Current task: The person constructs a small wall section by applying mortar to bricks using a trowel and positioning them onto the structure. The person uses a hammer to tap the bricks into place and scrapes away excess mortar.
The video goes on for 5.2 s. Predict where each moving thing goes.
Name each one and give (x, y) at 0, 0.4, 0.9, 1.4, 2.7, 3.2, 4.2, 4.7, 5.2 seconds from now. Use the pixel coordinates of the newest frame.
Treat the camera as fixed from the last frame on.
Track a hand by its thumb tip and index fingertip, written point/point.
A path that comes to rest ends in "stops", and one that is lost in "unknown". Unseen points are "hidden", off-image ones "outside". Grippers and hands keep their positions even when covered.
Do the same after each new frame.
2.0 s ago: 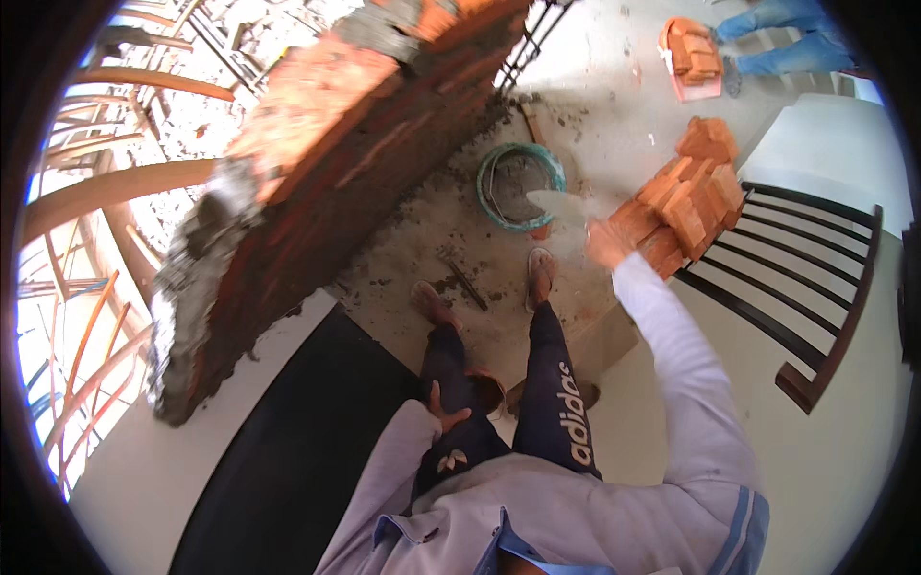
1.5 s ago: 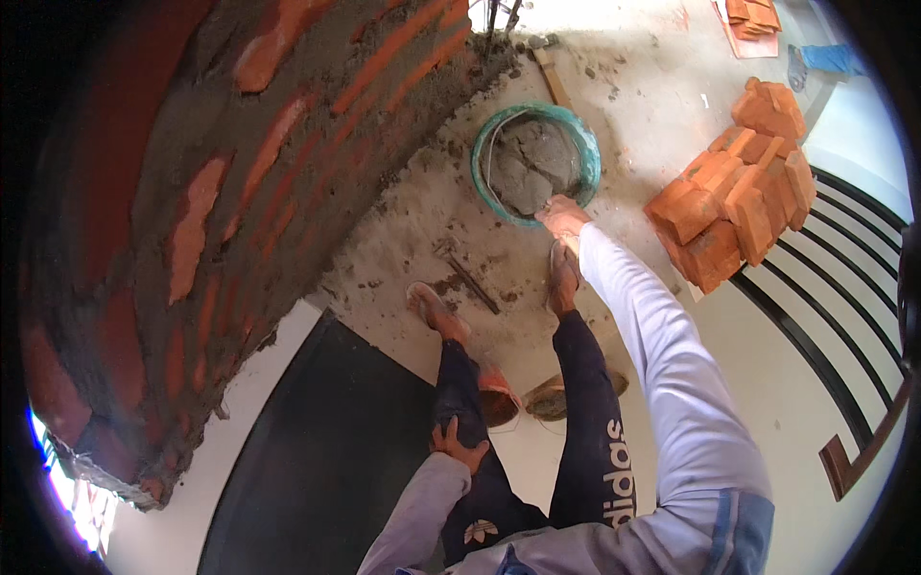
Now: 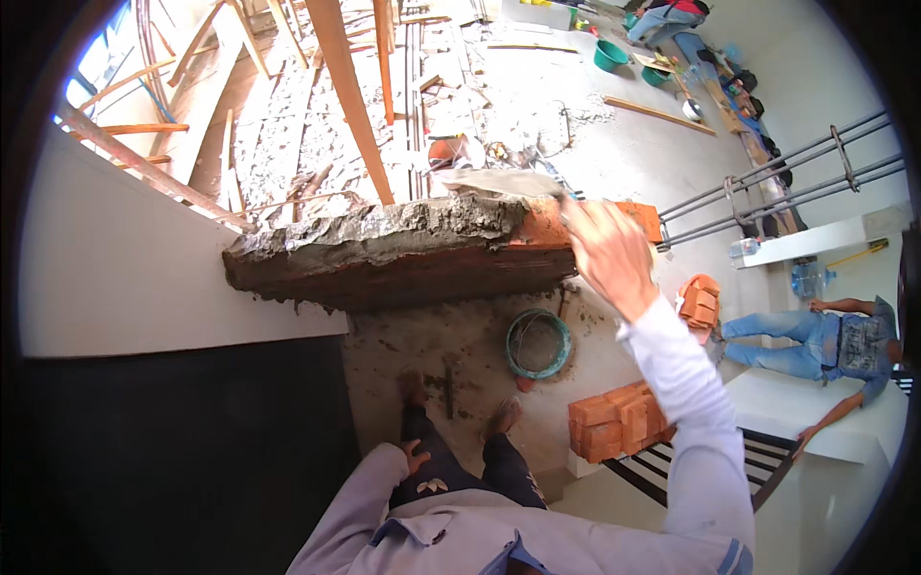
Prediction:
steel trowel with wooden handle: (521, 185) (609, 225) (528, 281) (570, 350) (525, 356) (565, 367) (596, 210) (560, 268) (577, 337)
left hand: (429, 454)/(416, 439) (420, 448)/(407, 430) (409, 446)/(394, 419) (423, 460)/(407, 442) (421, 463)/(407, 448) (432, 464)/(417, 447) (436, 461)/(424, 449) (434, 462)/(422, 443) (427, 465)/(416, 443)
right hand: (576, 229)/(570, 207) (638, 284)/(637, 268) (544, 324)/(548, 323) (577, 372)/(579, 369) (521, 368)/(520, 372) (581, 403)/(580, 398) (645, 249)/(637, 232) (579, 308)/(585, 305) (590, 374)/(594, 374)

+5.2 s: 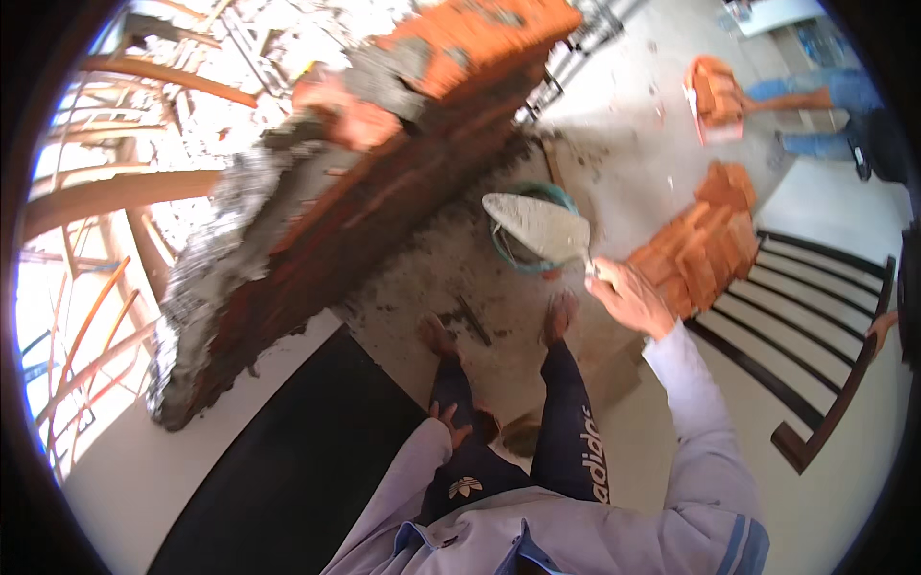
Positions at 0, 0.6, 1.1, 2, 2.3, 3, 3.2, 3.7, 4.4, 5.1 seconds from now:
steel trowel with wooden handle: (550, 233) (538, 255) (522, 248) (460, 34) (387, 7) (430, 179) (515, 171) (573, 207) (540, 234) (522, 248)
left hand: (469, 431)/(451, 408) (471, 431)/(456, 418) (472, 434)/(459, 420) (508, 426)/(493, 404) (497, 415)/(481, 398) (461, 412)/(446, 391) (468, 426)/(451, 401) (469, 426)/(454, 408) (473, 426)/(458, 412) (464, 428)/(449, 412)
right hand: (590, 282)/(600, 276) (541, 273)/(545, 275) (530, 266)/(533, 266) (617, 110)/(602, 75) (552, 65)/(525, 24) (501, 259)/(518, 247) (560, 237)/(565, 232) (576, 217)/(577, 218) (548, 249)/(547, 245) (528, 268)/(533, 266)

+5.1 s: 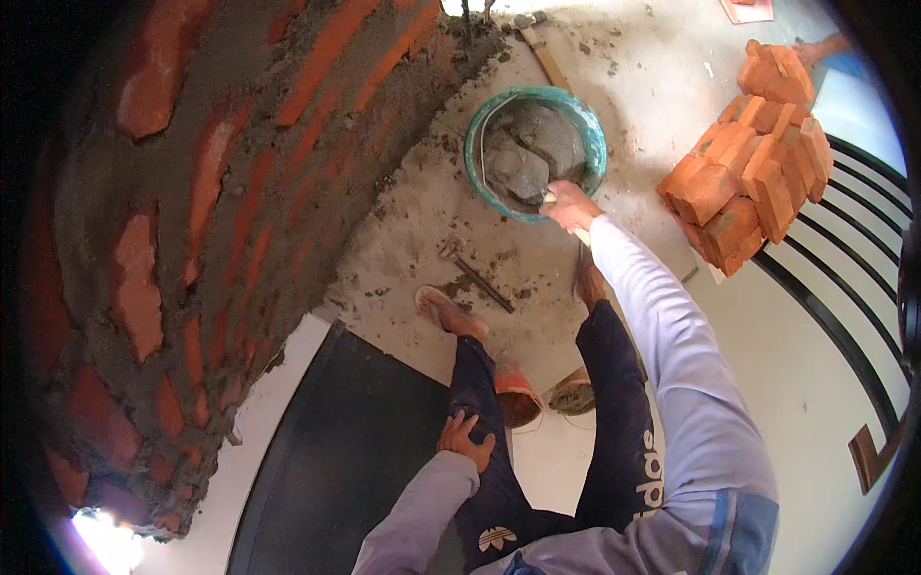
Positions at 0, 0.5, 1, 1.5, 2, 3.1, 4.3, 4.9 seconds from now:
steel trowel with wooden handle: (528, 180) (561, 176) hidden hidden (67, 279) (588, 144) (575, 150) (517, 171)
left hand: (493, 438)/(473, 416) (500, 429)/(479, 407) (531, 402)/(507, 379) (538, 419)/(514, 394) (495, 424)/(476, 397) (497, 440)/(481, 419) (488, 437)/(475, 416) (484, 441)/(469, 421)
right hand: (543, 208)/(550, 202) (600, 224)/(595, 215) unknown

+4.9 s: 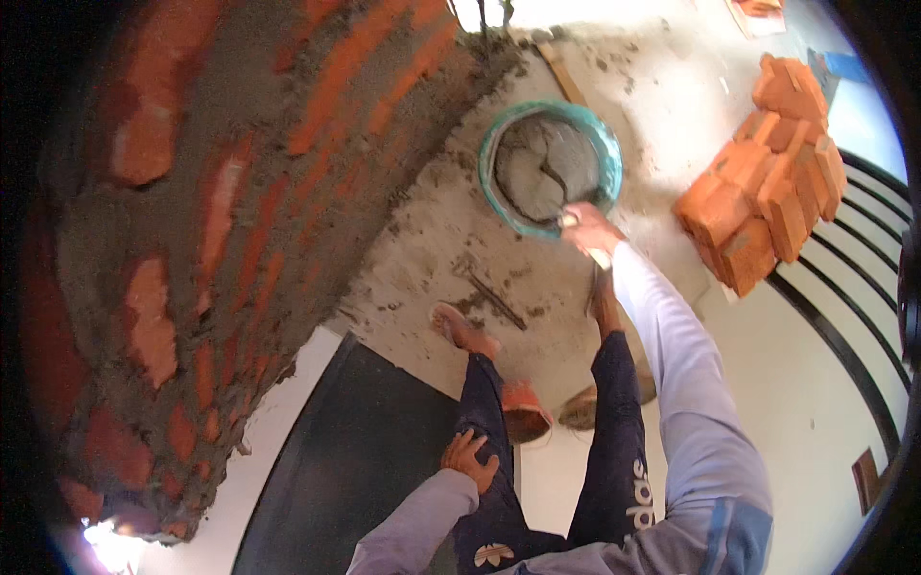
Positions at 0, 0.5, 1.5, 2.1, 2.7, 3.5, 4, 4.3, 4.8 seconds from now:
steel trowel with wooden handle: (550, 198) (632, 263) hidden hidden hidden hidden hidden hidden hidden
left hand: (495, 461)/(481, 441) (517, 453)/(499, 431) outside unknown
right hand: (563, 235)/(563, 221) (685, 336)/(682, 319) unknown

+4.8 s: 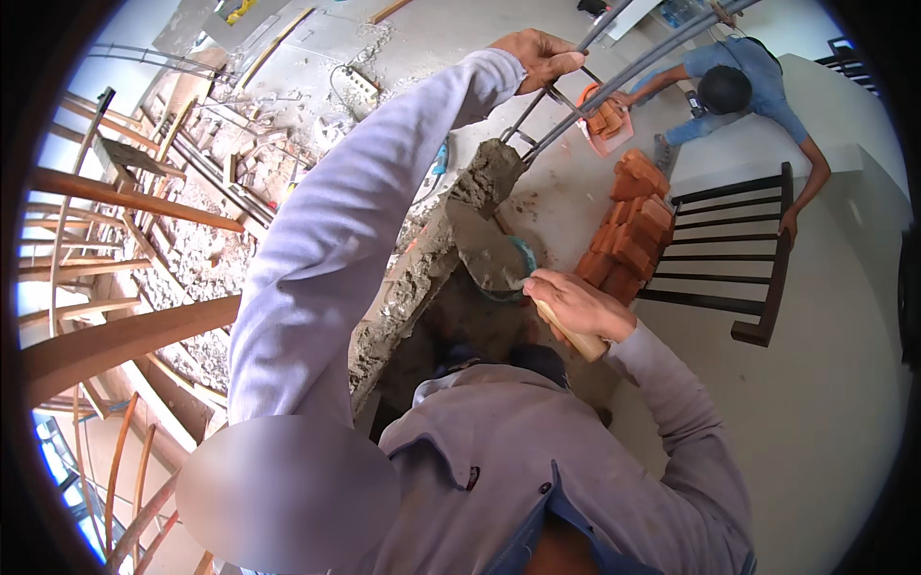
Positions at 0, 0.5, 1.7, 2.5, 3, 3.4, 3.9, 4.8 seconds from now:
steel trowel with wooden handle: (495, 259) (517, 237) (458, 191) (564, 275) (594, 278) (639, 277) (638, 312) (630, 242)
left hand: (584, 62)/(574, 63) (565, 64)/(553, 60) (589, 64)/(581, 59) (492, 298)/(460, 242) (543, 379)/(532, 366) (540, 376)/(528, 360) (500, 430)/(491, 421) (543, 416)/(534, 414)
right hand: (530, 281)/(534, 300) (532, 276)/(525, 293) (513, 220)/(513, 211) (584, 316)/(594, 311) (596, 311)/(594, 302) (636, 293)/(638, 288) (628, 344)/(635, 337) (628, 267)/(636, 257)

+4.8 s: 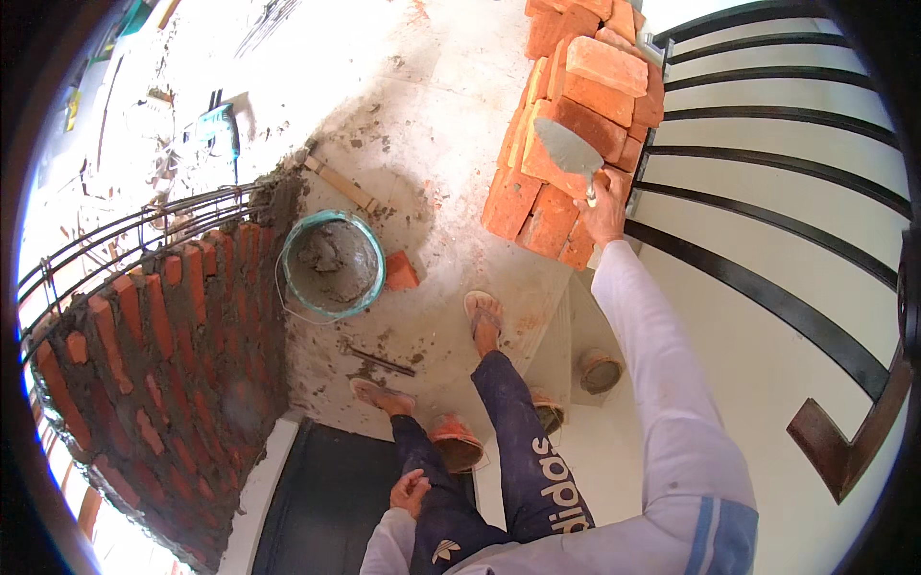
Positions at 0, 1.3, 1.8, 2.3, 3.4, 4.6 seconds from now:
steel trowel with wooden handle: (574, 152) (198, 564) (189, 555) outside outside outside
orange clay brick: (606, 66) (152, 462) (176, 462) (184, 445) (192, 411) (183, 415)
left hand: (425, 481)/(421, 472) outside/(156, 561) (201, 555)/(166, 541) (203, 550)/(170, 546) (189, 556)/(195, 541) (194, 560)/(206, 551)
right hand: (577, 203)/(591, 180) outside outside/(239, 573) outside outside outside

